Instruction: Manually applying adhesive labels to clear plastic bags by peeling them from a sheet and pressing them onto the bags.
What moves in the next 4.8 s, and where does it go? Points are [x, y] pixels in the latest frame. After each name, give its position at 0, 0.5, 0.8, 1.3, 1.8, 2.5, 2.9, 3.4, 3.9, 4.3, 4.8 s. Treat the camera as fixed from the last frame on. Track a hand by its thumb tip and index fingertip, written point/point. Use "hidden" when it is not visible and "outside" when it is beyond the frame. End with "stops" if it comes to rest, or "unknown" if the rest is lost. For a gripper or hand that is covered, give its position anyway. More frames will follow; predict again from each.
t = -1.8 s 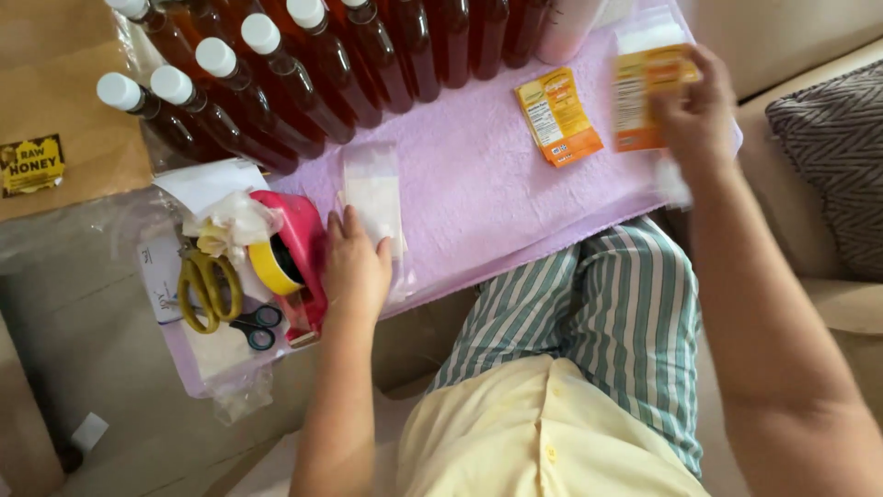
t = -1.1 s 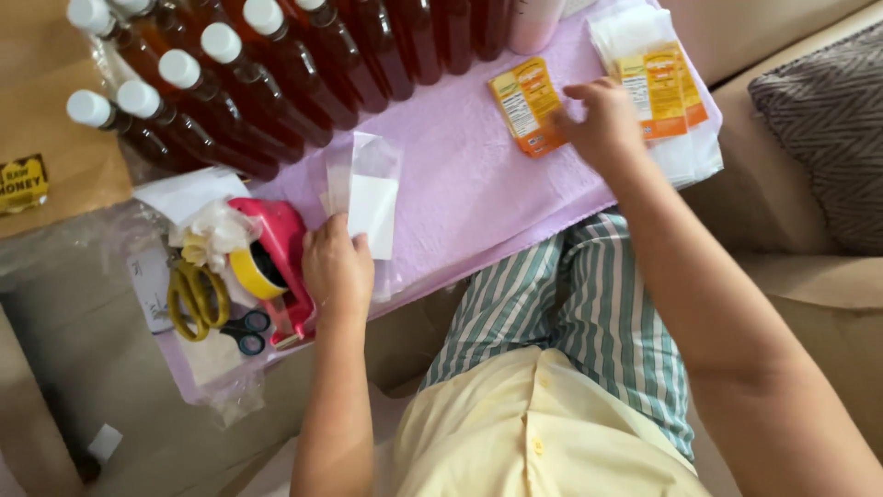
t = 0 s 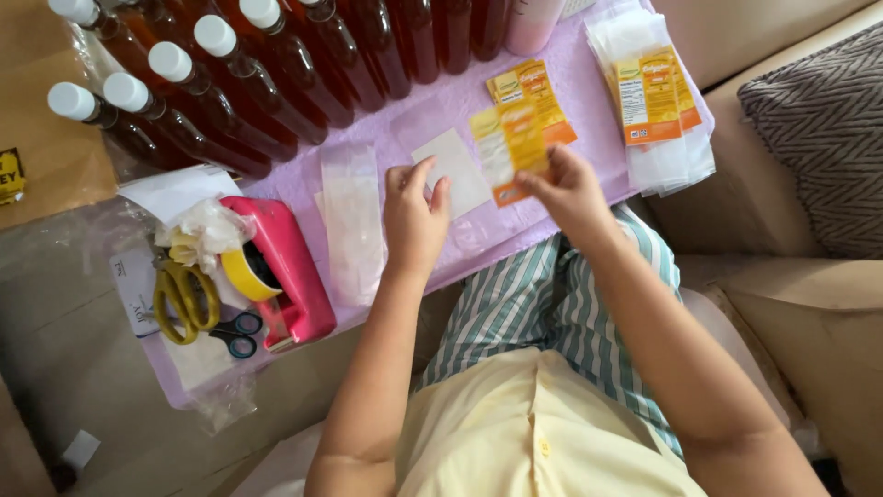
yellow-orange adhesive label: [510, 152] [505, 241] [501, 241] [498, 242] [490, 244] [490, 231] [486, 250] stops
left hand: [446, 183]/[432, 160] [475, 216]/[473, 208] [455, 220]/[463, 216] [450, 223]/[458, 219] [448, 224]/[453, 224] [433, 221]/[441, 227] [442, 228]/[450, 233] [445, 234]/[450, 242] [439, 226]/[441, 235] stops
right hand: [511, 178]/[522, 160] [469, 209]/[475, 198] [462, 217]/[469, 205] [455, 219]/[464, 208] [457, 225]/[465, 214] [456, 215]/[459, 215] [456, 232]/[461, 224] [452, 237]/[462, 226] [455, 231]/[461, 222] [463, 227]/[464, 221] [454, 234]/[458, 224]

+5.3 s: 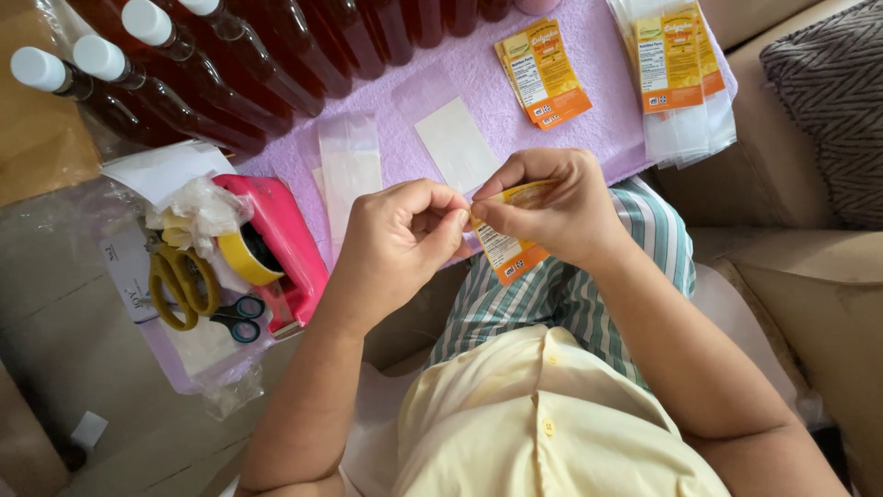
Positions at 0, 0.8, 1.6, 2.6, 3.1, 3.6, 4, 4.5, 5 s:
yellow-orange adhesive label: [513, 232] [508, 218] [511, 231] [450, 155] [471, 157] [479, 159] [477, 171] [469, 202] [458, 143]
white label backing paper: hidden hidden hidden [447, 152] [461, 167] [451, 157] [462, 170] hidden hidden
left hand: [465, 214]/[473, 220] [456, 202]/[459, 200] [463, 209]/[469, 221] [473, 199]/[474, 201] [430, 189]/[437, 194] [434, 169]/[439, 174] [439, 178]/[452, 166] [448, 205]/[445, 190] [441, 152]/[419, 142]
right hand: [471, 215]/[479, 203] [479, 199]/[483, 194] [470, 218]/[477, 204] [472, 190]/[479, 146] [480, 186]/[478, 177] [495, 181]/[489, 179] [483, 186]/[475, 182] [458, 207]/[472, 165] [468, 146]/[471, 134]

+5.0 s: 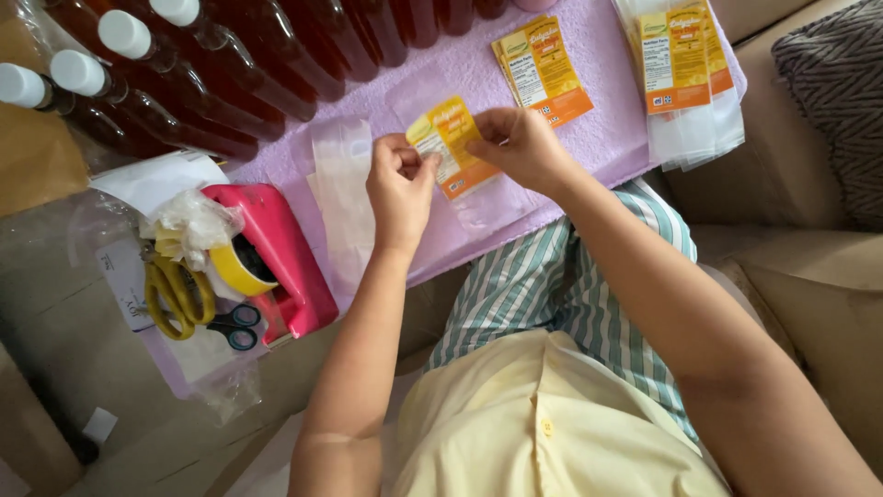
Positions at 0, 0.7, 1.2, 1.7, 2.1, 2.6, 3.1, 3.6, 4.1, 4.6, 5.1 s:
clear plastic bag with white panel: [455, 149] [455, 149] [455, 149] [455, 149] [455, 149] [455, 149] [455, 149] [455, 149] [455, 149] [455, 149] [407, 165]
yellow-orange adhesive label: [453, 146] [453, 147] [451, 148] [450, 148] [451, 149] [451, 150] [446, 148] [436, 146] [436, 166] [427, 146] [421, 146]
white label backing paper: hidden hidden hidden hidden hidden hidden hidden hidden hidden [426, 159] [451, 241]
left hand: [435, 156]/[412, 146] [445, 182]/[432, 152] [447, 183]/[432, 152] [449, 185]/[434, 151] [447, 185]/[433, 149] [448, 186]/[434, 149] [445, 185]/[433, 153] [451, 189]/[429, 159] [447, 234]/[447, 226] [438, 159]/[435, 170] [419, 254]/[422, 248]
right hand: [463, 150]/[466, 137] [477, 156]/[476, 129] [477, 157]/[475, 130] [473, 154]/[469, 136] [471, 156]/[467, 132] [473, 157]/[467, 135] [470, 164]/[445, 134] [463, 156]/[445, 104] [432, 137]/[422, 133] [423, 133]/[424, 126] [427, 170]/[415, 142]

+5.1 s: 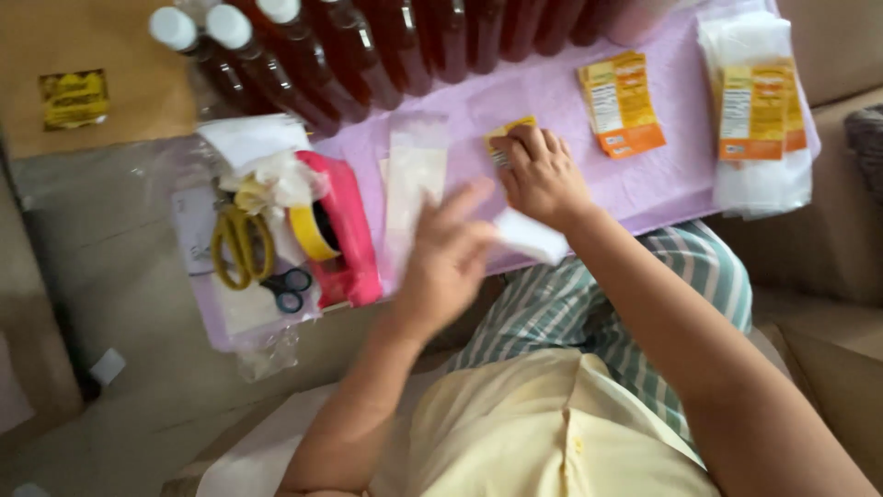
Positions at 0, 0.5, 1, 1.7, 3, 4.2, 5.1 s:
clear plastic bag with white panel: [515, 155] [524, 154] [549, 159] [786, 96] [786, 108] stops
yellow-orange adhesive label: [512, 145] [520, 150] [547, 159] [786, 92] [786, 103] stops
white label backing paper: [528, 236] [248, 141] hidden hidden hidden hidden hidden
clear plastic bag with white panel: [415, 186] [415, 186] [415, 186] [418, 173] [521, 156] [528, 148] [528, 148]
yellow-orange adhesive label: [622, 105] [622, 105] [622, 105] [622, 105] [594, 140] [572, 232] [575, 223]
left hand: [493, 244]/[501, 237] [244, 163]/[248, 156] [427, 188]/[415, 154] [405, 199]/[394, 157] [521, 173]/[519, 147] [535, 201]/[540, 201] [531, 202]/[533, 206]
right hand: [502, 171]/[496, 143] [500, 183]/[529, 121] [552, 162]/[575, 102] [793, 93]/[818, 55] [601, 161]/[620, 136] [539, 208]/[544, 197] [549, 206]/[551, 199]

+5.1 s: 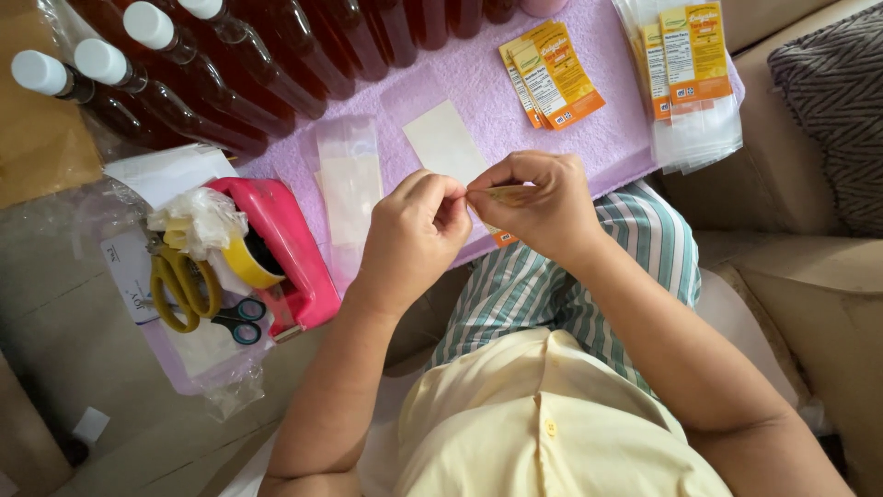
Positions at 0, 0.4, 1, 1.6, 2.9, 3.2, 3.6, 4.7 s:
yellow-orange adhesive label: [505, 210] [508, 221] [506, 219] [504, 223] [510, 229] [509, 230] [479, 213] [463, 179]
left hand: [455, 197]/[457, 201] [460, 199]/[465, 201] [462, 197]/[464, 201] [456, 200]/[461, 210] [462, 208]/[468, 220] [462, 208]/[469, 215] [455, 201]/[459, 207] [451, 189]/[444, 194]
right hand: [476, 198]/[476, 191] [472, 205]/[474, 197] [473, 205]/[474, 196] [471, 211]/[472, 202] [473, 220]/[476, 208] [472, 217]/[474, 203] [466, 199]/[513, 126] [479, 197]/[474, 176]

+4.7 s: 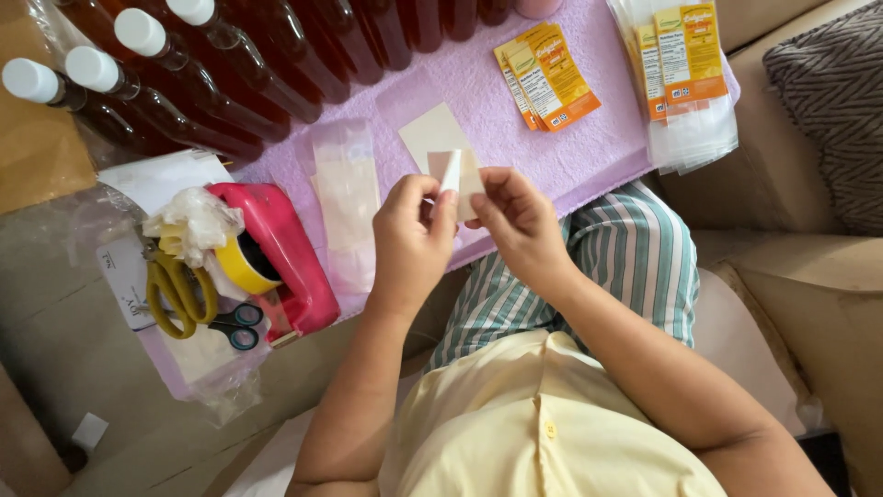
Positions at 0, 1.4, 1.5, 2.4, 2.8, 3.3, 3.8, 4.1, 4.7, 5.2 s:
yellow-orange adhesive label: [458, 182] [450, 184] [441, 164] [441, 149] [440, 150] [439, 150] [438, 151] [440, 153] [433, 152] [425, 150]
left hand: [446, 193]/[439, 198] [429, 187]/[419, 191] [422, 166]/[407, 161] [438, 183]/[425, 160] [437, 184]/[425, 160] [437, 184]/[427, 160] [439, 186]/[421, 155] [439, 186]/[420, 150] [438, 185]/[422, 151] [435, 187]/[433, 145]
right hand: [474, 200]/[469, 179] [453, 171]/[458, 170] [450, 170]/[450, 138] [462, 160]/[457, 136] [462, 160]/[457, 137] [461, 160]/[456, 138] [461, 160]/[455, 134] [463, 160]/[453, 134] [462, 163]/[443, 135] [443, 156]/[434, 106]

